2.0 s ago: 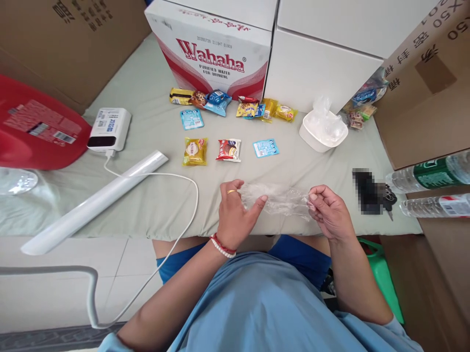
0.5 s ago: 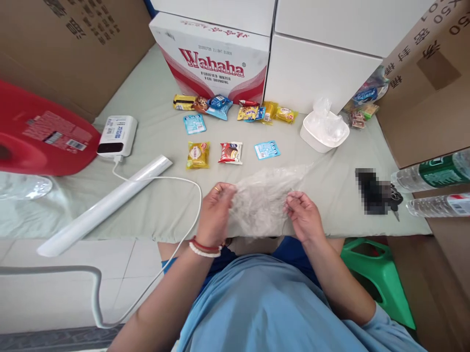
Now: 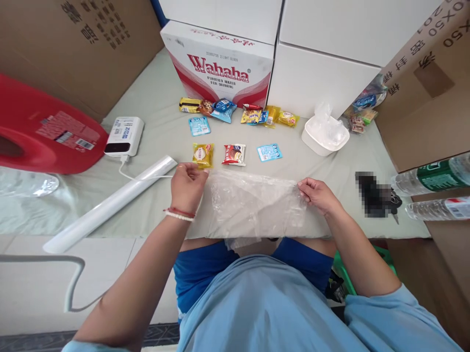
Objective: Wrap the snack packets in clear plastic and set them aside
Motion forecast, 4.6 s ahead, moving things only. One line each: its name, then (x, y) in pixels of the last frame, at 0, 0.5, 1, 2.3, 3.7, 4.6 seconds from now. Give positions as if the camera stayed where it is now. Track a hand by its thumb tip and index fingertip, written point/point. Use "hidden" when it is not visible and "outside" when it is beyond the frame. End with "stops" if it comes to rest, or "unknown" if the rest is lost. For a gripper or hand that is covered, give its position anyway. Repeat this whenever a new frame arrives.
clear plastic sheet: (254, 205) (254, 204) (264, 200) (260, 201) (248, 199) (249, 203)
yellow snack packet with black stripe: (251, 116) (251, 116) (251, 116) (246, 119) (270, 205) (270, 205)
yellow snack packet with black stripe: (189, 106) (189, 106) (189, 106) (189, 106) (181, 99) (267, 172)
right hand: (295, 183)/(300, 190) (278, 189)/(274, 188) (296, 168)/(295, 161) (257, 126)/(251, 115) (187, 107)/(190, 101) (269, 164)/(267, 180)

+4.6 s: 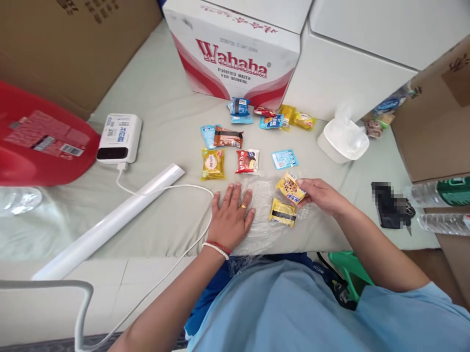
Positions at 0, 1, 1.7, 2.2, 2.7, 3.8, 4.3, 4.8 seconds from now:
clear plastic sheet: (266, 217) hidden (271, 216) (274, 226) (272, 229) (273, 223) (271, 202) (281, 199)
yellow snack packet with black stripe: (283, 212) (283, 212) (284, 228) (270, 210) (270, 209) (273, 212) (273, 212) (278, 209)
yellow snack packet with black stripe: (291, 188) (324, 254) (285, 224) (271, 205) (270, 206) (273, 209) (273, 209) (278, 207)
right hand: (295, 181)/(288, 194) (328, 262)/(317, 250) (297, 230)/(280, 215) (280, 217)/(270, 196) (276, 216)/(265, 197) (312, 249)/(302, 247) (309, 200)/(305, 191) (274, 181)/(272, 174)

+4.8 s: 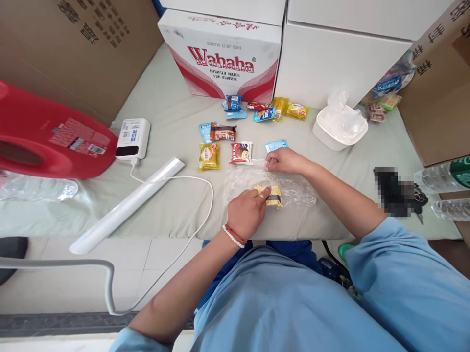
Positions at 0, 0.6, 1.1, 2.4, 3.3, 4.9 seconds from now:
clear plastic sheet: (273, 188) (254, 190) (253, 201) (276, 200) (279, 193) (386, 105)
yellow snack packet with black stripe: (271, 198) (261, 192) (257, 199) (265, 199) (277, 193) hidden
yellow snack packet with black stripe: (271, 196) (262, 191) (257, 198) (266, 198) (278, 193) (386, 105)
left hand: (264, 199)/(269, 190) (264, 200)/(265, 205) unknown
right hand: (266, 170)/(266, 165) (269, 200)/(261, 196) (268, 206)/(253, 207) (294, 205)/(285, 203) (295, 196)/(285, 194) (370, 110)/(378, 104)

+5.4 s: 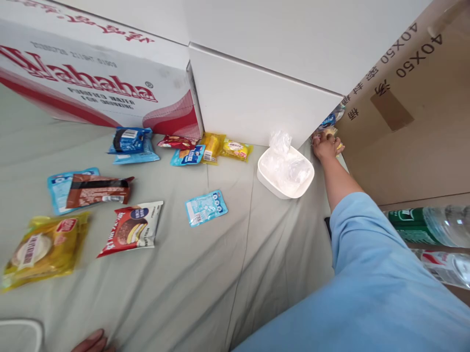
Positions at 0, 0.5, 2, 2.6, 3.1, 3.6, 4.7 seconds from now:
clear plastic sheet: (332, 137) hidden (339, 156) stops
yellow snack packet with black stripe: (332, 137) hidden (339, 156) stops
clear plastic sheet: hidden (284, 148) (296, 143) (226, 220) (210, 218) (220, 225) (197, 346)
folded clear plastic sheet: hidden hidden (295, 144) (217, 233) (278, 217) hidden (289, 180)

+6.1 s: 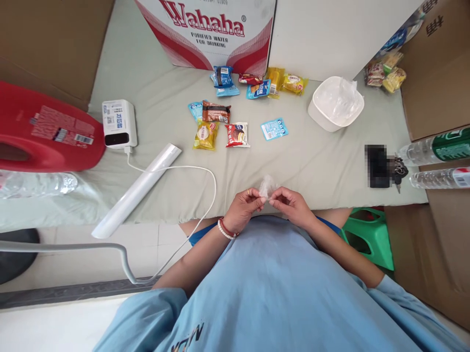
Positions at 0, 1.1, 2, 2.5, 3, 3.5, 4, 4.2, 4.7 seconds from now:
clear plastic sheet: (267, 189) (260, 197) (267, 183) (260, 193) (265, 174) (271, 175) (268, 172) (264, 173) (264, 167)
left hand: (268, 199)/(261, 200) (246, 198)/(242, 198) (268, 194)/(265, 198) (218, 189)/(215, 191) (226, 192)/(219, 186) (242, 207)/(245, 205) (236, 195)/(239, 198) (237, 193)/(238, 197) (249, 193)/(247, 197)
right hand: (269, 201)/(273, 203) (281, 186)/(285, 189) (277, 193)/(280, 185) (293, 169)/(296, 170) (302, 160)/(306, 163) (306, 163)/(310, 165) (312, 159)/(315, 161) (300, 177)/(302, 177) (248, 199)/(254, 197)

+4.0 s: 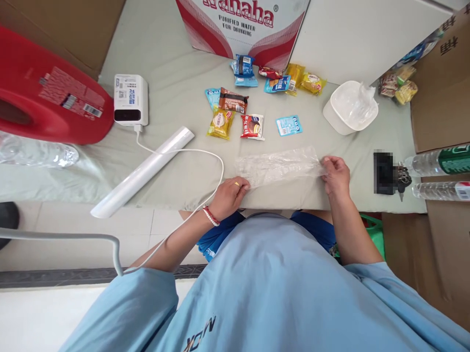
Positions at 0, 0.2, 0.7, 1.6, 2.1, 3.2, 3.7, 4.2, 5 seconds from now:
clear plastic sheet: (281, 167) (279, 167) (279, 161) (282, 160) (280, 162) (290, 160) (283, 184) (278, 185) (284, 180)
left hand: (248, 186)/(250, 190) (250, 184)/(249, 188) (262, 185)/(259, 190) (266, 186)/(268, 187) (274, 192)/(271, 186) (299, 198)/(295, 180) (255, 177)/(253, 181) (257, 194)/(254, 170) (276, 171)/(278, 150)
right hand: (326, 158)/(327, 161) (316, 174)/(315, 175) (260, 191)/(265, 191) (274, 184)/(271, 187) (277, 184)/(277, 188) (298, 191)/(298, 196) (311, 197)/(313, 203) (293, 188)/(289, 176) (296, 178)/(291, 179)

